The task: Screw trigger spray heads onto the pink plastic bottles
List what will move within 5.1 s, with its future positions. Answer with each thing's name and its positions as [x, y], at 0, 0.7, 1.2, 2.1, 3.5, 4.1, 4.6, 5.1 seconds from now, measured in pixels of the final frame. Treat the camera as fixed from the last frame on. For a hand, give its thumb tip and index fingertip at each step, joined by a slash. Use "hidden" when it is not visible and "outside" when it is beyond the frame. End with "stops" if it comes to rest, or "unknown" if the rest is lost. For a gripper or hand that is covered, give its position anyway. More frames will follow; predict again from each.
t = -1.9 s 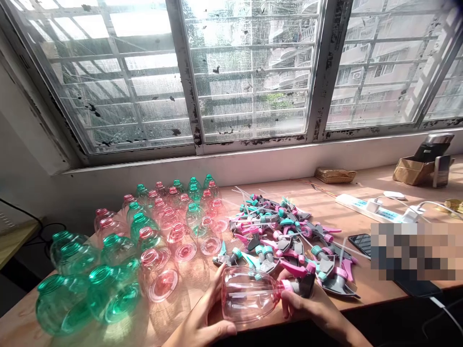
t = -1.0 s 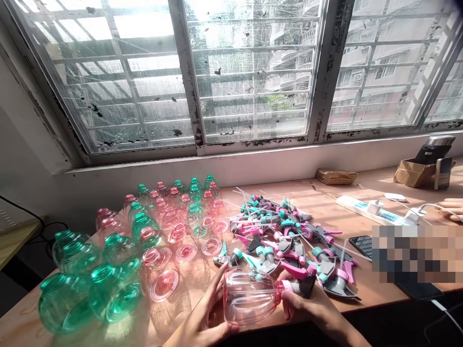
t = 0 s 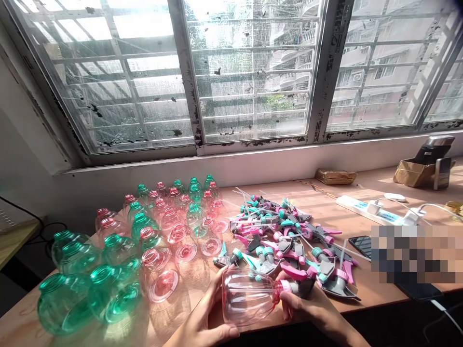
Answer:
left hand: [234, 332]/[232, 268] [233, 330]/[230, 267] [231, 329]/[228, 265] [232, 322]/[226, 263] [232, 323]/[225, 263] [232, 322]/[224, 263] [234, 325]/[228, 265] [233, 328]/[230, 266]

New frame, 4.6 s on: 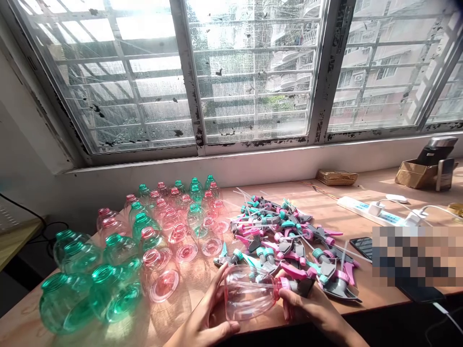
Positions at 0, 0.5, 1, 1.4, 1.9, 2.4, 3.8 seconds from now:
right hand: [279, 289]/[280, 304] [279, 289]/[281, 307] [279, 290]/[278, 298] [280, 290]/[284, 313] [279, 289]/[280, 305] stops

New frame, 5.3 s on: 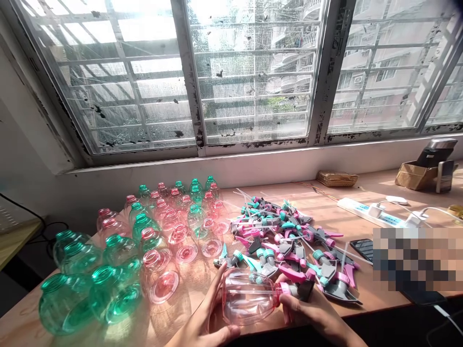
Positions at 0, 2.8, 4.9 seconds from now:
right hand: [280, 293]/[280, 303] [279, 295]/[279, 306] [279, 296]/[285, 319]

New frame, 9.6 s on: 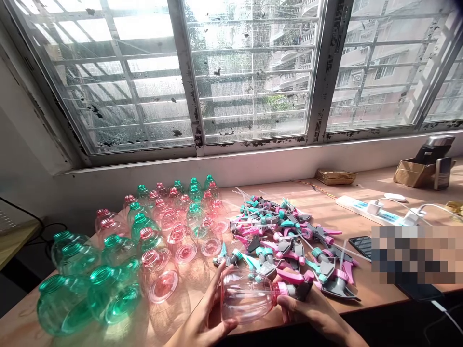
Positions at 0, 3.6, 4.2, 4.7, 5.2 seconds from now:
right hand: [279, 295]/[281, 309] [281, 295]/[273, 283] [278, 293]/[281, 305] [279, 294]/[285, 310] [280, 294]/[279, 298]

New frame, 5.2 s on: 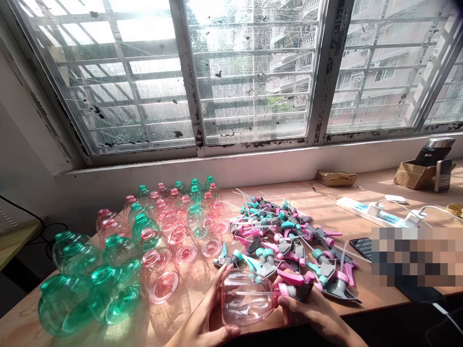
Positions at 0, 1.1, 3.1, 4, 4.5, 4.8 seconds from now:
right hand: [281, 295]/[279, 299] [280, 297]/[280, 312] [279, 298]/[288, 321] [275, 295]/[276, 296] [276, 294]/[280, 298] [276, 293]/[280, 298]

